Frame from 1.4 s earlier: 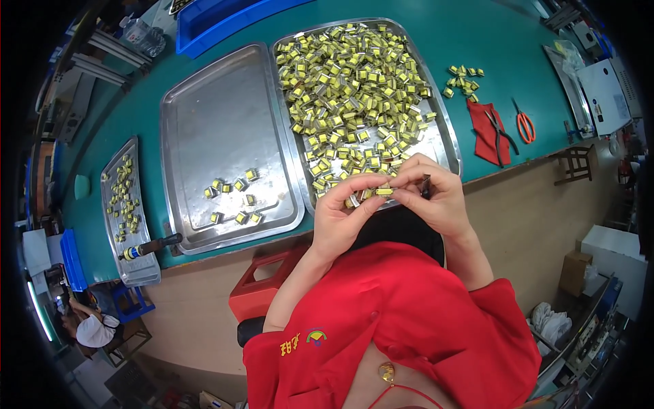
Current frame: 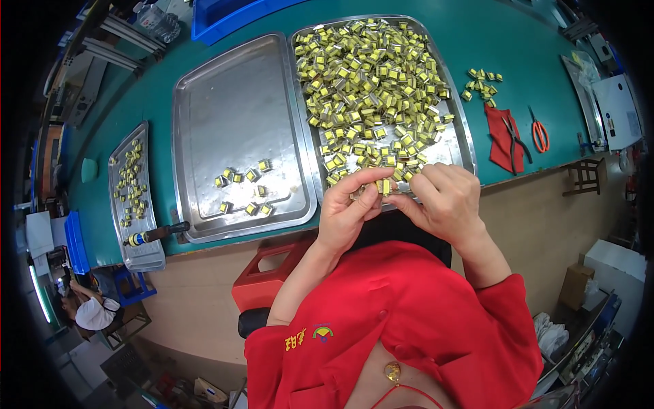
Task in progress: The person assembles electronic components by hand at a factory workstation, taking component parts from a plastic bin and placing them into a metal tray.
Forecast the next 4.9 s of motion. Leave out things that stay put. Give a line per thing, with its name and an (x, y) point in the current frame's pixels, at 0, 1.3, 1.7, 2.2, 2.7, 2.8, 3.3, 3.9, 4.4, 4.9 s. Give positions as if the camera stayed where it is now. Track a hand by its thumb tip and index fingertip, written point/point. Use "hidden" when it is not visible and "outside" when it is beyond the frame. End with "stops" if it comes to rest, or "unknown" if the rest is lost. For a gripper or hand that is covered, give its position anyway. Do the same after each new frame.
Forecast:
small dark metal hand tool: hidden (431, 188) (453, 162) (449, 185) (449, 196) (449, 195) (441, 200) (454, 191) (435, 163) (453, 184)
handful of yellow-taped transformers: (358, 194) (357, 193) (314, 189) (265, 185) stops
small yellow-taped transformer: hidden hidden hidden (429, 177) (409, 191) (409, 191) (403, 185) (399, 188) (377, 172) (378, 193)
small yellow-taped transformer: hidden hidden hidden hidden hidden hidden hidden hidden (420, 158) (412, 187)
left hand: (372, 189)/(385, 171) (369, 185)/(384, 167) (285, 179)/(287, 163) (371, 190)/(372, 167) (400, 201)/(402, 176) (399, 200)/(402, 175) (394, 190)/(399, 167) (398, 199)/(399, 168) (382, 182)/(380, 155) (405, 198)/(409, 173)
right hand: (390, 198)/(421, 192) (412, 192)/(429, 196) (442, 174)/(449, 167) (427, 181)/(430, 172) (415, 201)/(417, 180) (415, 201)/(416, 181) (408, 197)/(412, 175) (423, 187)/(426, 175) (427, 166)/(430, 154) (420, 197)/(420, 174)

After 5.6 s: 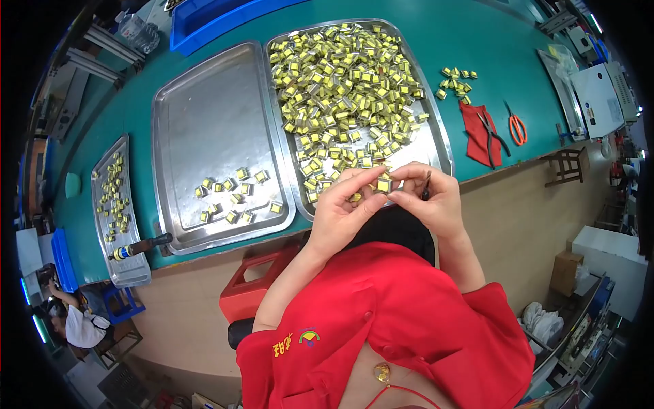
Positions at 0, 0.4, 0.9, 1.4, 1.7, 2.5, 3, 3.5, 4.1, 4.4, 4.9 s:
small dark metal hand tool: (426, 187) (421, 189) (428, 184) (423, 175) hidden hidden (394, 170) (392, 168) (388, 166) (405, 165) (411, 169)
small yellow-taped transformer: (356, 197) (352, 198) (348, 199) (352, 187) (276, 177) hidden hidden hidden hidden hidden hidden
small yellow-taped transformer: (383, 185) (376, 184) (373, 189) (377, 176) (295, 150) hidden hidden hidden hidden hidden hidden
left hand: (383, 199)/(384, 169) (365, 184)/(380, 167) (376, 201)/(376, 176) (376, 191)/(376, 166) (291, 165)/(282, 144) (176, 179)/(174, 161) (201, 205)/(198, 181) unknown
right hand: (391, 199)/(392, 175) (388, 195)/(390, 174) (399, 188)/(399, 171) (397, 181)/(396, 168) (413, 175)/(411, 169) (397, 172)/(399, 170) (387, 181)/(396, 171) (388, 175)/(393, 168) (384, 179)/(393, 171) (389, 173)/(399, 165) (387, 183)/(380, 171)

